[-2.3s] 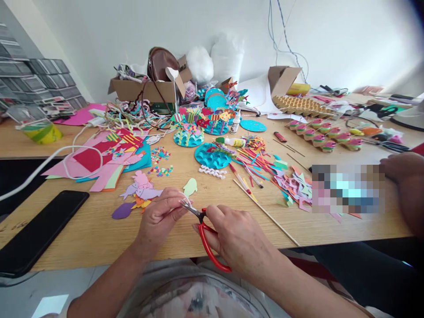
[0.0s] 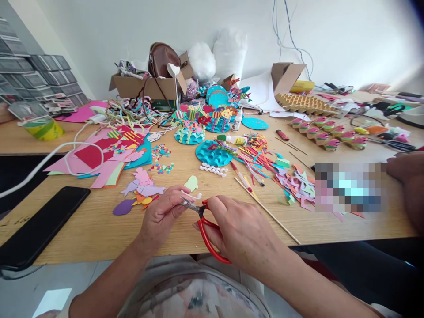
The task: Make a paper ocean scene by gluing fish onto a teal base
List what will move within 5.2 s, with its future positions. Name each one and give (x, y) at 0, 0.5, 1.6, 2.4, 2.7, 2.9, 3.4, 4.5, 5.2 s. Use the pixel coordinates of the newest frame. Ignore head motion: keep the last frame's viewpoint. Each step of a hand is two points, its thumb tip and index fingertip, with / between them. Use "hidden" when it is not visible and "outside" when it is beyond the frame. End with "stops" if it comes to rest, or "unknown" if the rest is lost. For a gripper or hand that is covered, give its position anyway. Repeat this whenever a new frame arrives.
red-handled scissors: (206, 226) (207, 226) (217, 227) (225, 233) (229, 233) (235, 233) (237, 233) (304, 211) (305, 208)
small glue bottle with yellow label: (184, 199) (184, 199) (186, 200) (190, 204) (192, 206) (194, 207) (196, 208) (186, 198) (203, 193)
left hand: (187, 206)/(195, 204) (187, 204)/(198, 206) (186, 204)/(196, 204) (191, 209)/(202, 208) (193, 209)/(203, 210) (196, 211)/(205, 212) (200, 213)/(207, 214) (187, 205)/(193, 206) (196, 183)/(195, 182)
right hand: (204, 220)/(209, 217) (206, 223)/(211, 219) (212, 222)/(218, 222) (224, 222)/(228, 223) (231, 221)/(237, 223) (241, 220)/(243, 225) (243, 217)/(245, 227) (274, 206)/(295, 212) (247, 226)/(246, 243)

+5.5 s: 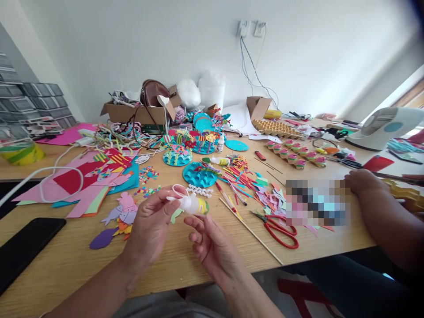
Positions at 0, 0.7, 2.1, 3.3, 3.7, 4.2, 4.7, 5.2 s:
red-handled scissors: (276, 228) (276, 228) (207, 232) (242, 228) (276, 236) stops
small glue bottle with yellow label: (193, 205) (192, 213) (183, 232) (176, 231) (158, 215) (188, 221) (207, 202) (215, 189)
left hand: (182, 202)/(179, 200) (189, 207)/(187, 192) (180, 205)/(185, 196) (175, 210)/(179, 201) (153, 195)/(156, 186) (186, 209)/(182, 197) (197, 195)/(192, 188) (166, 219)/(177, 223)
right hand: (203, 212)/(194, 212) (192, 226)/(190, 213) (207, 231)/(207, 226) (238, 221)/(241, 226) (280, 232)/(285, 240) (189, 232)/(193, 224) (210, 207)/(214, 199) (215, 189)/(220, 190)

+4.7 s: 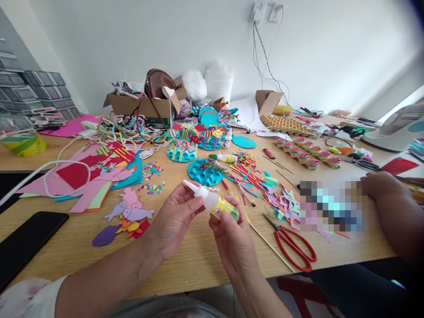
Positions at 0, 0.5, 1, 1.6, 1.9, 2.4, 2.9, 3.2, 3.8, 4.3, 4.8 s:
small glue bottle with yellow label: (217, 204) (225, 190) (206, 187) (199, 190) (198, 190) (199, 190) (204, 189) (202, 190) stops
left hand: (206, 197)/(201, 189) (170, 219)/(183, 223) (171, 214)/(185, 214) (173, 217)/(185, 214) (173, 218)/(185, 215) stops
right hand: (220, 211)/(224, 201) (225, 190)/(230, 191) (195, 191)/(204, 190) (190, 197)/(197, 191) (189, 197)/(197, 192) (190, 196)/(198, 191) (200, 188)/(204, 187) (196, 190)/(203, 190) (194, 194)/(201, 192) (191, 197)/(198, 191) (191, 198)/(197, 192)

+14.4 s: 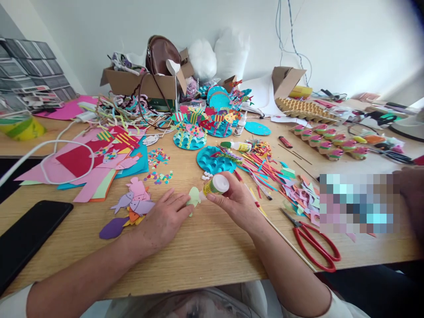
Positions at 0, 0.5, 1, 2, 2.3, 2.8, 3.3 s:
small glue bottle with yellow label: (216, 185) (212, 188) (215, 185) (214, 187) (219, 185) (227, 178) (202, 188)
left hand: (183, 211)/(193, 210) (184, 211)/(193, 210) (182, 211)/(192, 210) (182, 210)/(193, 210) (182, 210)/(193, 210) (183, 210)/(192, 211) (206, 206)/(205, 182)
right hand: (203, 194)/(211, 188) (202, 196)/(209, 189) (204, 193)/(212, 188) (201, 196)/(208, 187) (208, 193)/(215, 186) (239, 170)/(240, 175) (215, 182)/(207, 184)

